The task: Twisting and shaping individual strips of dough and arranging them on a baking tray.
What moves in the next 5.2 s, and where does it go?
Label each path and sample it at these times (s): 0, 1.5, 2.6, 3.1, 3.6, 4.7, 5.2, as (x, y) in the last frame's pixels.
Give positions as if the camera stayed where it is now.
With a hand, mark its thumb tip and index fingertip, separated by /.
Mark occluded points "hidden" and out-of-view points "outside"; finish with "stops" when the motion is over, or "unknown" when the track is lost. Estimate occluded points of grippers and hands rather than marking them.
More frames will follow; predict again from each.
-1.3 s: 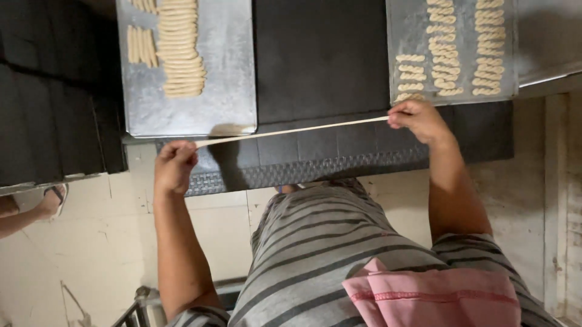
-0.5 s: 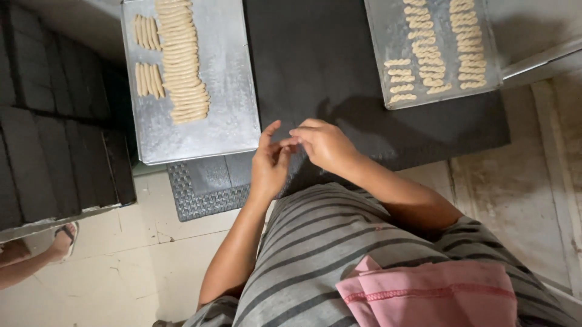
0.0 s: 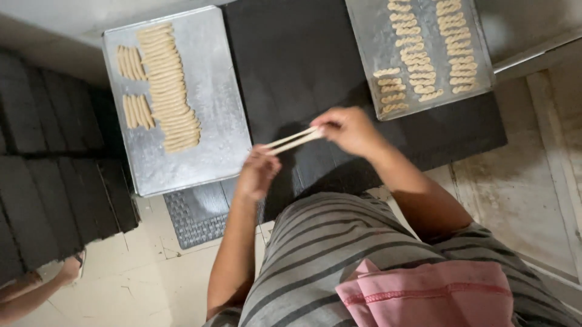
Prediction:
dough strip: (293, 141) (306, 133) (287, 101) (315, 130) (307, 134) (370, 153) (386, 62)
left hand: (271, 154)/(267, 151) (264, 130)/(259, 126) (253, 108)/(248, 104) (275, 125)/(271, 121) (303, 133)/(297, 129) (360, 146)/(353, 143) (377, 65)/(376, 62)
right hand: (320, 130)/(315, 124) (350, 145)/(346, 131) (311, 82)/(319, 52) (357, 138)/(353, 133) (312, 133)/(308, 131) (369, 145)/(361, 138) (396, 63)/(396, 60)

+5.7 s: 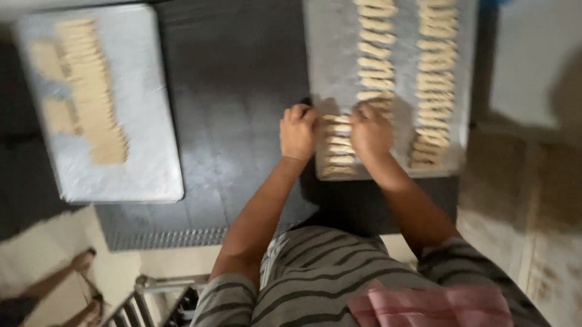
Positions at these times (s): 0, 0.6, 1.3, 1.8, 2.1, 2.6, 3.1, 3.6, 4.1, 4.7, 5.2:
dough strip: (109, 162) (114, 159) (109, 228) (146, 216) (133, 240) (143, 257) (186, 182) (207, 161) (218, 193) (203, 162) (199, 169)
left hand: (319, 121)/(317, 115) (107, 164)/(101, 164) (86, 235)/(82, 226) (61, 242)/(56, 236) (126, 264)/(108, 238) (128, 247)/(153, 216) (131, 197)/(133, 195) (164, 183)/(162, 181) (180, 198)/(178, 193) (162, 186)/(160, 181) (175, 181)/(173, 177)
right hand: (351, 116)/(354, 111) (301, 191)/(302, 181) (138, 226)/(131, 215) (232, 190)/(245, 178) (142, 235)/(138, 221) (129, 269)/(119, 263) (244, 164)/(239, 155) (253, 132)/(250, 127) (251, 206)/(256, 176) (244, 136)/(247, 141) (201, 134)/(207, 102)

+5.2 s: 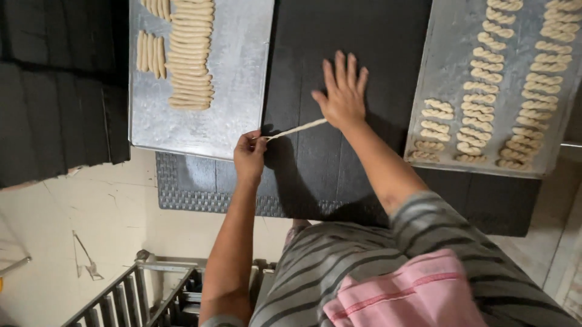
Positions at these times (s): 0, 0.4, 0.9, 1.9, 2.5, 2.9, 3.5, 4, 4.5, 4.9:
dough strip: (296, 129) (321, 166) (295, 196) (291, 242) (422, 150) (445, 86) (440, 88) stops
dough strip: (189, 107) (189, 107) (189, 107) (189, 107) (189, 107) (189, 107) (189, 107) (184, 104) (208, 147) (233, 176)
left hand: (262, 138)/(260, 134) (279, 165)/(276, 159) (280, 196)/(279, 190) (280, 245)/(282, 227) (412, 137)/(407, 132) (434, 86)/(428, 80) (377, 84)/(376, 71) (180, 106)/(170, 106) (214, 146)/(207, 149) (186, 186)/(180, 185)
right hand: (312, 91)/(326, 60) (357, 189)/(361, 168) (310, 192)/(307, 180) (288, 238)/(292, 233) (424, 135)/(417, 134) (456, 91)/(455, 84) (417, 109)/(431, 78) (397, 154)/(418, 126) (283, 180)/(287, 162) (287, 171)/(287, 165)

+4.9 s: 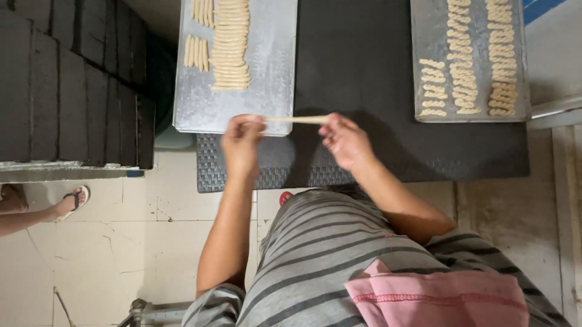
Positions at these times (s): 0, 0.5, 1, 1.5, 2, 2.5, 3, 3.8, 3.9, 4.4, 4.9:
dough strip: (294, 119) (312, 106) (343, 104) (338, 103) (316, 82) (307, 72) (319, 115) (333, 66) (334, 63) (343, 115) (353, 147)
left hand: (261, 119)/(256, 118) (260, 119)/(259, 121) (328, 114)/(327, 107) (302, 113)/(302, 113) (272, 98)/(265, 93) (292, 72)/(284, 74) (285, 115)/(279, 111) (299, 67)/(294, 64) (304, 63)/(301, 61) (309, 102)/(304, 96) (321, 128)/(318, 122)
right hand: (333, 122)/(332, 117) (355, 102)/(360, 89) (343, 105)/(342, 96) (375, 83)/(377, 73) (359, 65)/(359, 63) (302, 37)/(309, 9) (351, 132)/(355, 113) (367, 48)/(372, 54) (361, 26)/(373, 16) (364, 139)/(382, 114) (393, 167)/(390, 157)

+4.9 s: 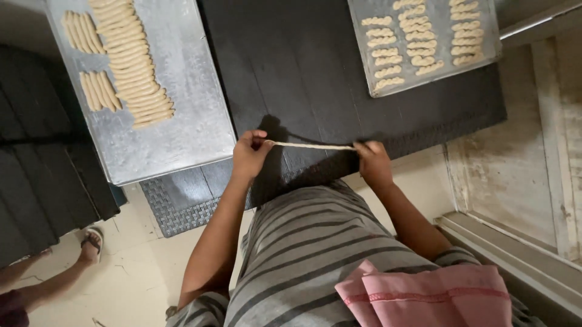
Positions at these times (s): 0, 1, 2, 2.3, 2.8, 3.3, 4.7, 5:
dough strip: (313, 146) (287, 163) (372, 14) (365, 14) stops
dough strip: (154, 121) (154, 121) (154, 121) (154, 121) (154, 121) (151, 122) (251, 145) (234, 136)
left hand: (270, 143)/(265, 136) (286, 170)/(278, 150) (366, 9)/(360, 10) (357, 10)/(351, 6) (140, 134)/(127, 132) (150, 128)/(145, 131) (251, 151)/(257, 140) (236, 151)/(245, 133)
right hand: (362, 154)/(356, 145) (284, 172)/(289, 163) (382, 11)/(382, 6) (374, 13)/(371, 2) (360, 48)/(356, 35) (272, 152)/(268, 138) (248, 132)/(246, 130) (250, 145)/(236, 136)

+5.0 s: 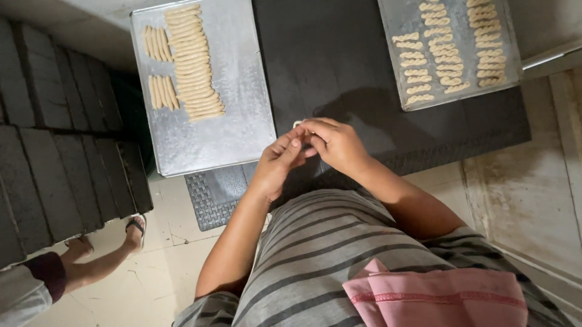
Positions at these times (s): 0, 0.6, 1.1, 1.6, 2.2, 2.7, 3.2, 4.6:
dough strip: (298, 125) (312, 136) (307, 118) (298, 97) (302, 103) (312, 114) (289, 102) (333, 121)
left hand: (298, 139)/(302, 127) (296, 140)/(297, 142) (250, 129)/(252, 129) (242, 118)/(234, 112) (262, 115)/(257, 112) (265, 115)/(263, 111) (253, 109)/(249, 105) (292, 119)/(290, 114)
right hand: (310, 136)/(300, 126) (328, 132)/(323, 122) (362, 99)/(362, 88) (354, 80)/(351, 79) (334, 85)/(342, 57) (373, 102)/(370, 101) (322, 112)/(322, 109) (367, 141)/(369, 124)

